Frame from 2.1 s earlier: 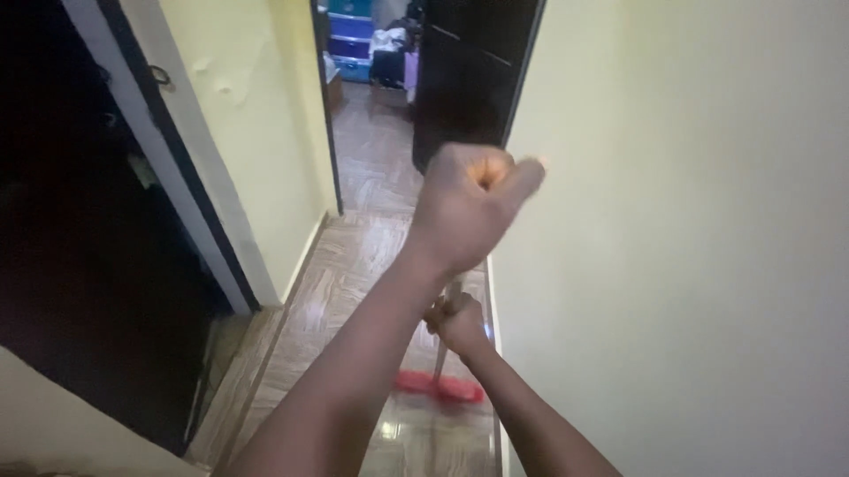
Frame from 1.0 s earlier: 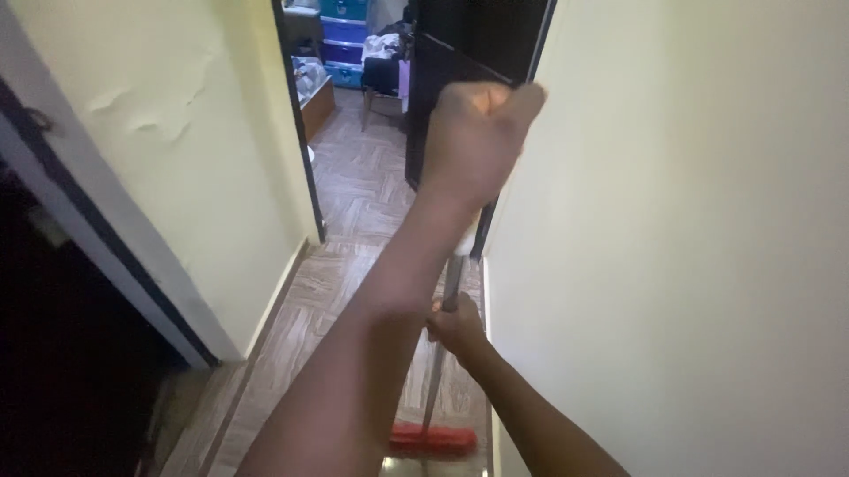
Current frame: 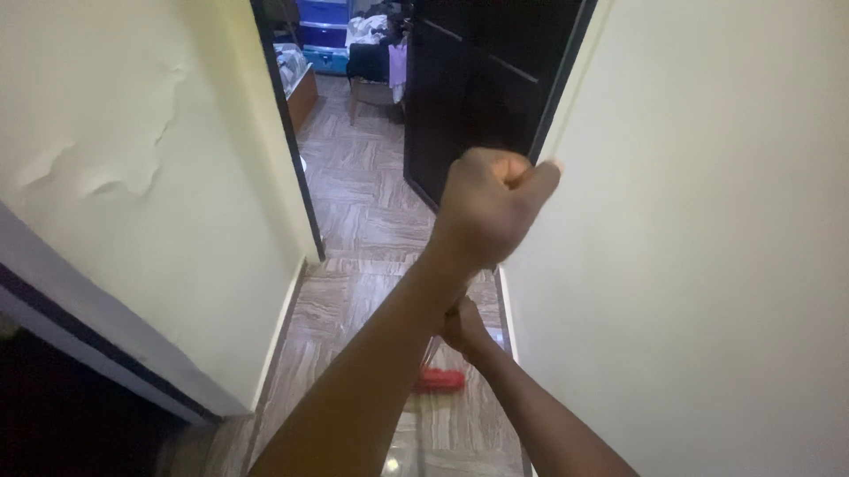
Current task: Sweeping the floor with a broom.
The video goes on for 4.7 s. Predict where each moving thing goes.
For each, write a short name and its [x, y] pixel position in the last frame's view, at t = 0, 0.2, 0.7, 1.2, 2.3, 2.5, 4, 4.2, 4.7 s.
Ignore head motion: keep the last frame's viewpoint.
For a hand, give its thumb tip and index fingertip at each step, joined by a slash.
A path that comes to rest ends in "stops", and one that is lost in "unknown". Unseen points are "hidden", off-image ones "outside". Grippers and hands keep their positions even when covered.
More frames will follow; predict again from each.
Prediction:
red broom with metal handle: [432, 350] [425, 324] [390, 234] [376, 167] [336, 63] [330, 38] outside outside outside
left hand: [552, 167]/[515, 216] [520, 103]/[494, 156] [410, 47]/[399, 74] [417, 67]/[408, 83] outside/[347, 0] outside outside outside outside
right hand: [426, 302]/[426, 302] [408, 287]/[418, 298] [367, 212]/[377, 226] [368, 158]/[372, 150] [374, 65]/[373, 56] [366, 31]/[361, 22] outside [327, 3]/[326, 7] [354, 11]/[350, 12]

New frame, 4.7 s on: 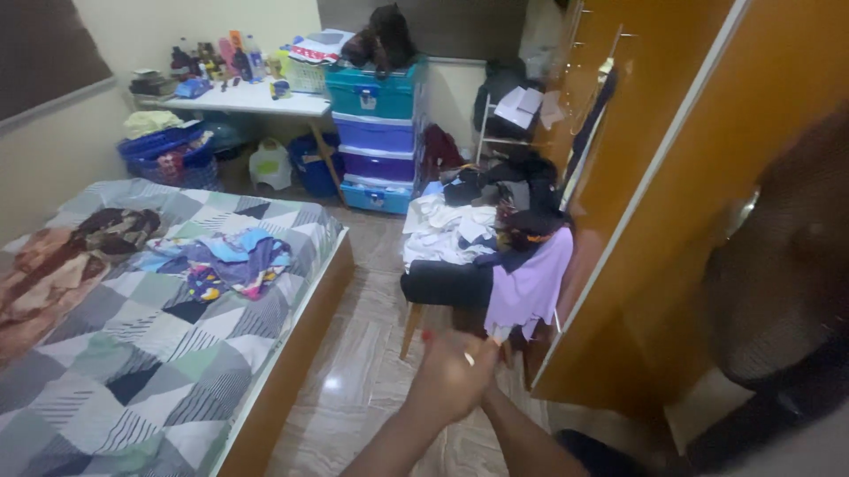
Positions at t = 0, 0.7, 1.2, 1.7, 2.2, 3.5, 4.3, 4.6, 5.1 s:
red broom with metal handle: [467, 358] [436, 430] [455, 360] [484, 336] [438, 375] [235, 408] [190, 459] [192, 450] [196, 436]
left hand: [497, 346]/[488, 366] [501, 209]/[486, 263] [563, 182]/[528, 242] [538, 235]/[521, 256] [523, 172]/[510, 191] [183, 265]/[181, 307] [67, 140]/[124, 212] [184, 228]/[203, 269] [158, 124]/[182, 172]
right hand: [483, 337]/[470, 328] [426, 367]/[442, 378] [453, 317]/[465, 323] [486, 292]/[480, 280] [426, 333]/[439, 327] [221, 397]/[223, 361] [214, 380]/[224, 356] [222, 365]/[232, 337] [219, 369]/[229, 370]

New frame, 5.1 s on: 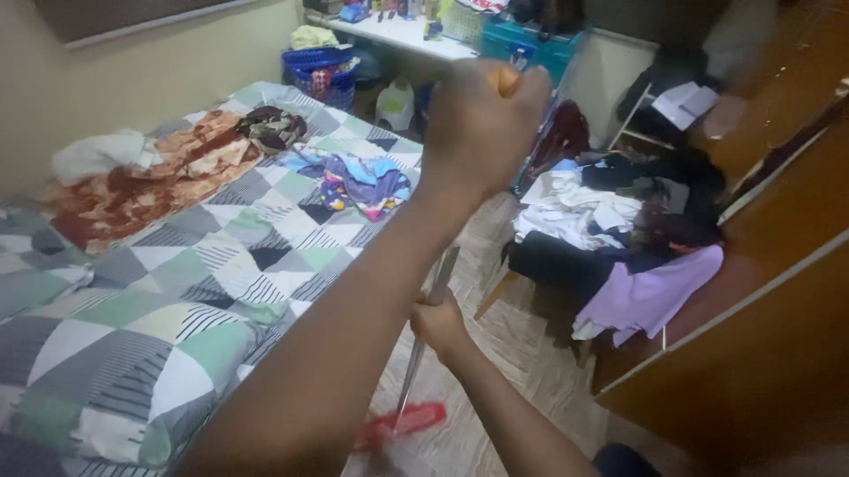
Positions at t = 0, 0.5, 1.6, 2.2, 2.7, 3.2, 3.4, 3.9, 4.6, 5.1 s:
red broom with metal handle: [415, 358] [405, 285] [561, 369] [587, 419] [603, 363] [633, 431] [664, 437] [663, 429] [652, 400] [586, 377]
left hand: [538, 68]/[523, 120] [548, 229]/[520, 252] [719, 299]/[672, 309] outside [831, 416]/[769, 414] outside outside outside/[807, 392] outside [744, 303]/[709, 317]
right hand: [402, 298]/[406, 301] [437, 290]/[444, 273] [543, 311]/[547, 288] [559, 355]/[567, 366] [595, 309]/[598, 315] [613, 353]/[618, 371] [634, 357]/[641, 373] [625, 369]/[626, 340] [597, 342]/[610, 347] [551, 336]/[577, 305]

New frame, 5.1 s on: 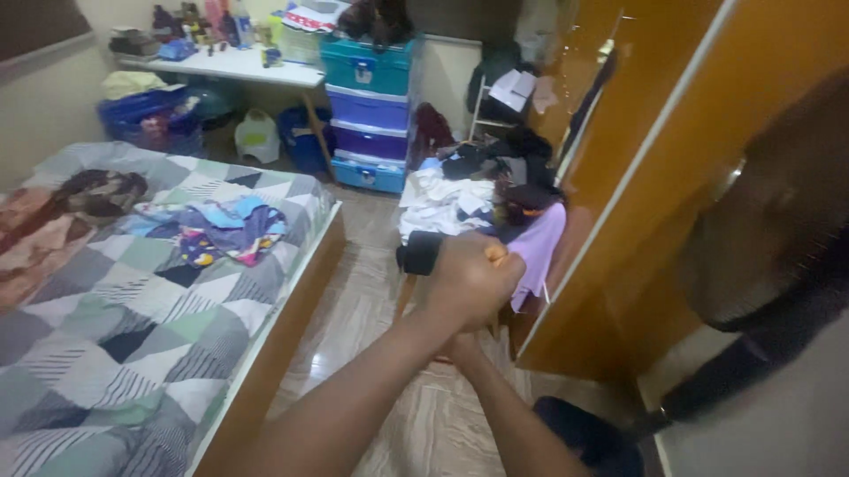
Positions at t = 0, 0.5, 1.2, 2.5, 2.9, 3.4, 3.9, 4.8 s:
red broom with metal handle: [444, 358] [368, 375] hidden [200, 397] [199, 469] [238, 464] outside [323, 452]
left hand: [514, 256]/[500, 275] [419, 92]/[407, 151] [351, 216]/[346, 238] [243, 259]/[247, 293] [176, 192]/[197, 241] [198, 202]/[225, 260] [242, 262]/[253, 310] [440, 392]/[425, 417]
right hand: [422, 327]/[437, 290] [354, 343]/[372, 342] [290, 306]/[294, 297] [274, 370]/[275, 347] [241, 396]/[251, 389] [218, 382]/[231, 363] [235, 444]/[234, 408] [361, 382]/[347, 362]

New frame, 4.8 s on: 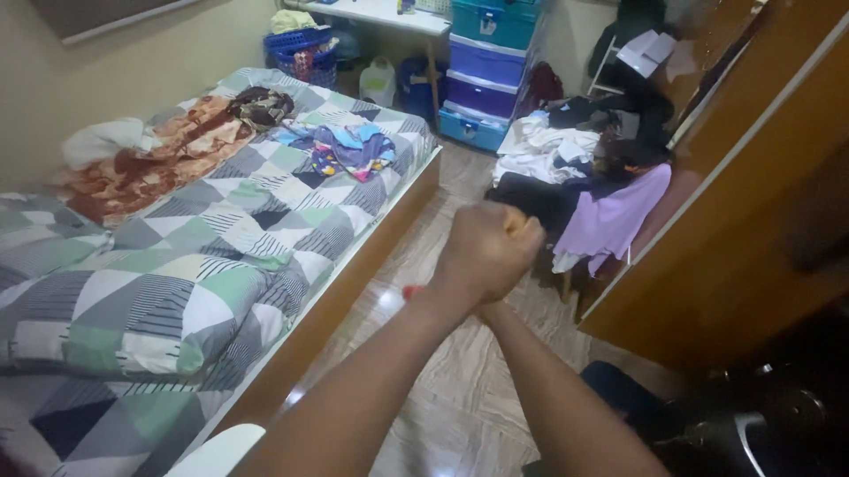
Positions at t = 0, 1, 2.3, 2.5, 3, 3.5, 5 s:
red broom with metal handle: [415, 291] [509, 326] [474, 340] [437, 293] [457, 335] [452, 309] [435, 303]
left hand: [537, 220]/[517, 248] [679, 181]/[629, 229] [648, 103]/[599, 165] [585, 216]/[559, 253] [582, 49]/[555, 89] [580, 60]/[556, 92] [523, 165]/[489, 210]
right hand: [447, 266]/[436, 253] [500, 278]/[509, 261] [459, 275]/[465, 274] [475, 273]/[468, 263] [440, 293]/[454, 295] [441, 258]/[452, 257] [418, 263]/[416, 251]

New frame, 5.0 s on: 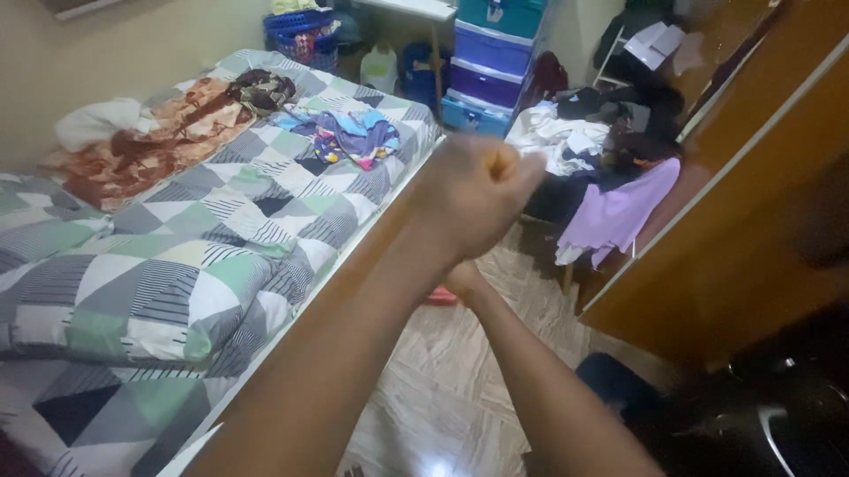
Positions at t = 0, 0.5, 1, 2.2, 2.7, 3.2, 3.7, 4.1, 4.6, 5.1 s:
red broom with metal handle: [442, 294] [434, 300] [441, 318] [448, 290] [463, 287] [466, 290] [466, 291] [453, 256] [403, 264] [452, 290]
left hand: [541, 158]/[504, 203] [535, 118]/[512, 164] outside/[521, 39] outside/[512, 51] [541, 112]/[505, 158] [522, 113]/[499, 154] outside/[520, 37] [546, 110]/[516, 146] [471, 125]/[454, 152] outside/[504, 20]
right hand: [423, 253]/[422, 240] [420, 261]/[420, 255] [413, 262]/[425, 272] [408, 242]/[422, 261] [435, 238]/[444, 235] [433, 250]/[444, 257] [420, 254]/[438, 262] [430, 219]/[434, 222] [400, 215]/[406, 207] [420, 248]/[433, 259]

